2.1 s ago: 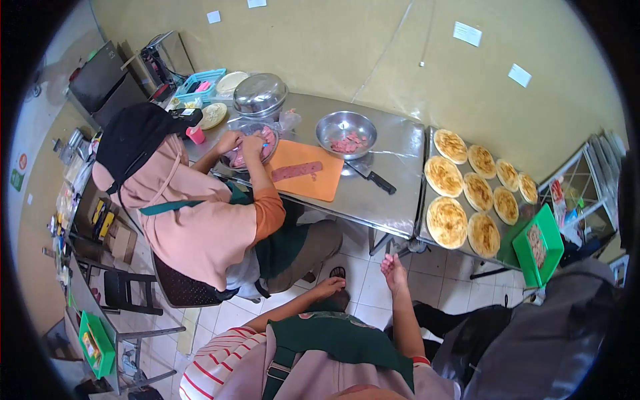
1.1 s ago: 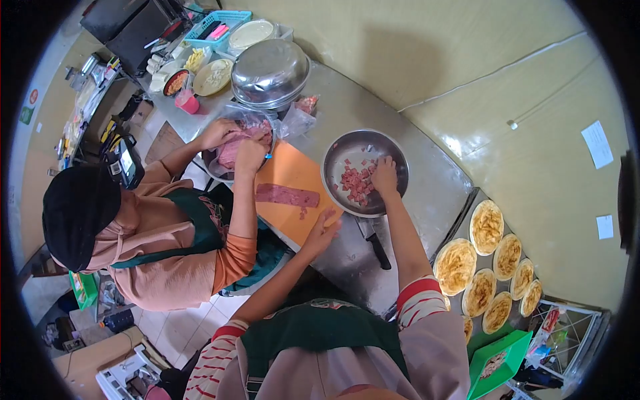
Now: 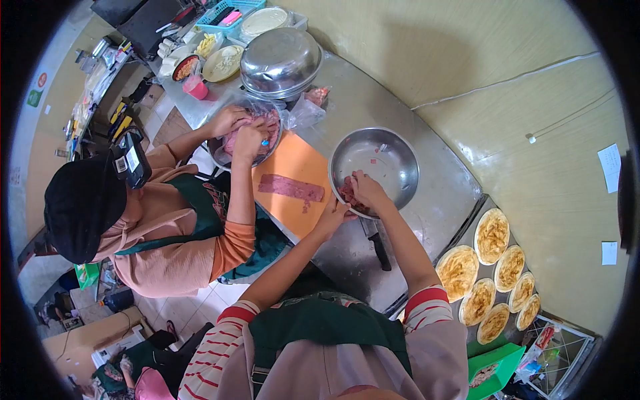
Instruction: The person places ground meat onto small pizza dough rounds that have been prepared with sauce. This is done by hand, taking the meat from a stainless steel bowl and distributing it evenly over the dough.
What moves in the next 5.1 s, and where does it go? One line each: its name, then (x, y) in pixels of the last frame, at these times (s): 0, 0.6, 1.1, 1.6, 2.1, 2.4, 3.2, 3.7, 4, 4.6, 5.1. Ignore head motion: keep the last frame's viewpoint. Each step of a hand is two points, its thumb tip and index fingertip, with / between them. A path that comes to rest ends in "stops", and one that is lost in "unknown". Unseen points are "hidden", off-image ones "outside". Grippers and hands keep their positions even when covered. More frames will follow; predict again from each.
handful of diced pink meat: (350, 191) hidden hidden (344, 192) (359, 177) (364, 186) (356, 194) (325, 226) (328, 227) stops
left hand: (349, 203)/(346, 188) (334, 193)/(345, 190) (317, 184)/(346, 190) (326, 194)/(343, 200) (345, 161)/(363, 153) (358, 167)/(374, 163) (350, 178)/(360, 176) (322, 213)/(330, 210) (325, 213)/(334, 210) stops
right hand: (354, 178)/(360, 174) (340, 195)/(341, 191) (328, 194)/(339, 194) (342, 174)/(338, 182) (376, 164)/(365, 170) (380, 176)/(370, 180) (399, 178)/(392, 164) (344, 185)/(341, 180) (369, 175)/(367, 170) (347, 214)/(343, 210) (364, 212)/(361, 209)

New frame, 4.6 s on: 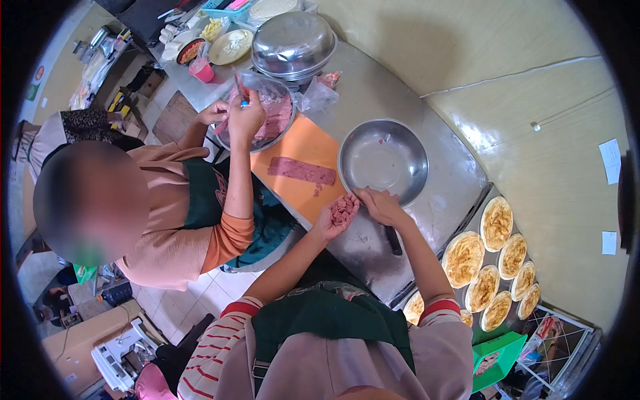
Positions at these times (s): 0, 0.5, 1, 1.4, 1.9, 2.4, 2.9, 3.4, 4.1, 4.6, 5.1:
handful of diced pink meat: (343, 209) (346, 212) (349, 213) (350, 213) (349, 212) (349, 214) (348, 212) (348, 212) (344, 239) (321, 255) (286, 279)
left hand: (340, 196)/(348, 195) (344, 198)/(352, 197) (346, 200)/(355, 198) (350, 202)/(358, 200) (346, 200)/(355, 198) (348, 202)/(354, 201) (346, 199)/(355, 199) (346, 202)/(355, 200) (344, 226)/(353, 226) (321, 248)/(333, 244) (283, 267)/(291, 267)
right hand: (363, 197)/(358, 193) (379, 196)/(375, 193) (399, 187)/(396, 177) (377, 175)/(379, 172) (361, 181)/(363, 181) (353, 171)/(352, 168) (365, 190)/(365, 186) (354, 186)/(368, 182) (348, 209)/(356, 195) (343, 199)/(350, 186) (343, 194)/(353, 192)

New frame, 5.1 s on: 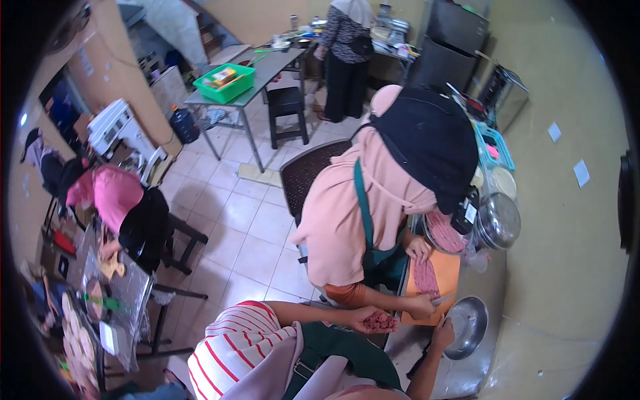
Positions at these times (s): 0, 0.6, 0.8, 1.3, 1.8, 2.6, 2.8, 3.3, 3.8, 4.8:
handful of diced pink meat: (379, 322) (335, 329) (307, 322) (221, 278) (184, 202) (154, 124) (141, 117) (124, 123) (105, 150) (64, 198)
left hand: (388, 315)/(394, 320) (339, 321)/(350, 322) (311, 312)/(321, 312) (222, 268)/(228, 264) (183, 196)/(186, 190) (148, 125)/(147, 120) (136, 119)/(136, 114) (118, 125)/(119, 124) (98, 141)/(97, 144) (59, 197)/(59, 200)
right hand: (443, 317)/(444, 321) (439, 308)/(442, 307) (405, 302)/(404, 296) (294, 303)/(292, 299) (226, 204)/(223, 211) (161, 112)/(158, 113) (147, 106)/(145, 109) (125, 117)/(121, 123) (105, 154)/(103, 158) (63, 200)/(63, 203)

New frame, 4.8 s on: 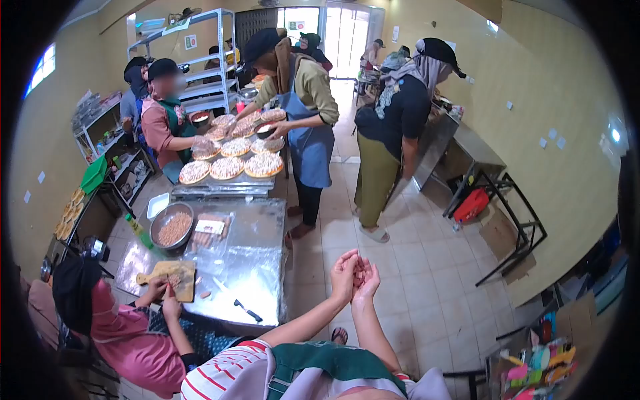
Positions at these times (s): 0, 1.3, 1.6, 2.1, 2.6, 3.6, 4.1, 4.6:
handful of diced pink meat: (358, 273) (371, 144) (375, 124) (374, 104) (379, 91) (389, 79) (387, 75) (395, 76)
left hand: (356, 257)/(357, 252) (369, 128)/(369, 127) (374, 111)/(373, 110) (370, 93)/(370, 93) (376, 82)/(376, 82) (385, 76)/(387, 77) (383, 75)/(386, 74) (393, 78)/(396, 77)
right hand: (377, 264)/(364, 259) (375, 148)/(370, 145) (377, 129)/(374, 126) (376, 107)/(374, 106) (382, 94)/(380, 93) (394, 80)/(392, 79) (392, 72)/(390, 73) (400, 73)/(398, 73)

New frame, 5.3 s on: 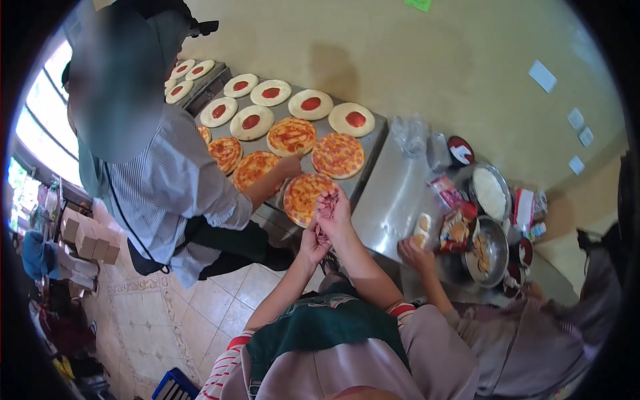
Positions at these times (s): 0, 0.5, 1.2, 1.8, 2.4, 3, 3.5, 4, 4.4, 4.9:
handful of diced pink meat: (322, 232) (326, 184) (304, 192) (304, 190) (306, 195) (305, 198) (307, 200) (308, 199) (307, 197) (301, 196)
left hand: (317, 217)/(328, 214) (320, 176)/(326, 171) (296, 185)/(302, 180) (296, 183)/(302, 178) (297, 188)/(304, 183) (295, 191)/(302, 188) (297, 193)/(305, 189) (300, 193)/(308, 187) (299, 190)/(307, 185) (290, 190)/(300, 184)
right hand: (339, 183)/(334, 192) (352, 125)/(350, 129) (321, 101)/(321, 111) (329, 98)/(328, 106) (322, 106)/(320, 113) (313, 116)/(311, 121) (298, 164)/(296, 162) (300, 160)/(295, 156) (304, 156)/(300, 154) (302, 154)/(298, 150)

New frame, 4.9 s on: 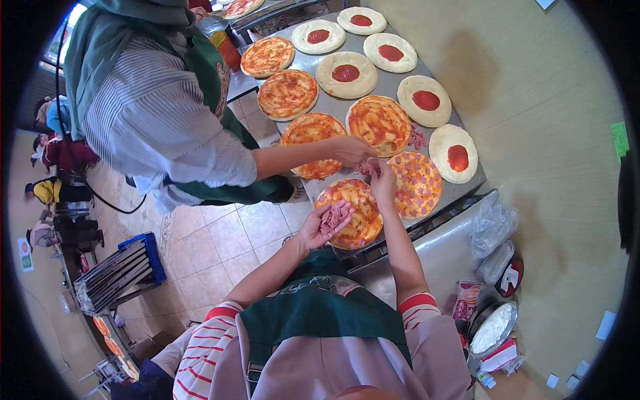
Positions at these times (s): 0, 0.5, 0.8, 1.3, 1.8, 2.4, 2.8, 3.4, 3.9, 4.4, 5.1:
handful of diced pink meat: (334, 217) (311, 219) (295, 228) (307, 231) (323, 234) (335, 235) (329, 234) (330, 241) (325, 251) (327, 250) (316, 243)
left hand: (329, 202)/(345, 201) (307, 205)/(324, 202) (292, 213)/(309, 211) (305, 216)/(323, 220) (320, 218)/(339, 222) (334, 220)/(350, 226) (329, 219)/(346, 224) (330, 225)/(346, 233) (328, 235)/(341, 243) (329, 234)/(344, 243) (316, 228)/(332, 235)
right hand: (372, 167)/(371, 159) (376, 179)/(374, 168) (381, 198)/(382, 190) (381, 221)/(385, 222) (383, 220)/(387, 221) (352, 236)/(355, 232) (383, 234)/(386, 234) (346, 241)/(349, 238) (343, 252)/(345, 247) (346, 252)/(347, 249) (349, 236)/(354, 232)

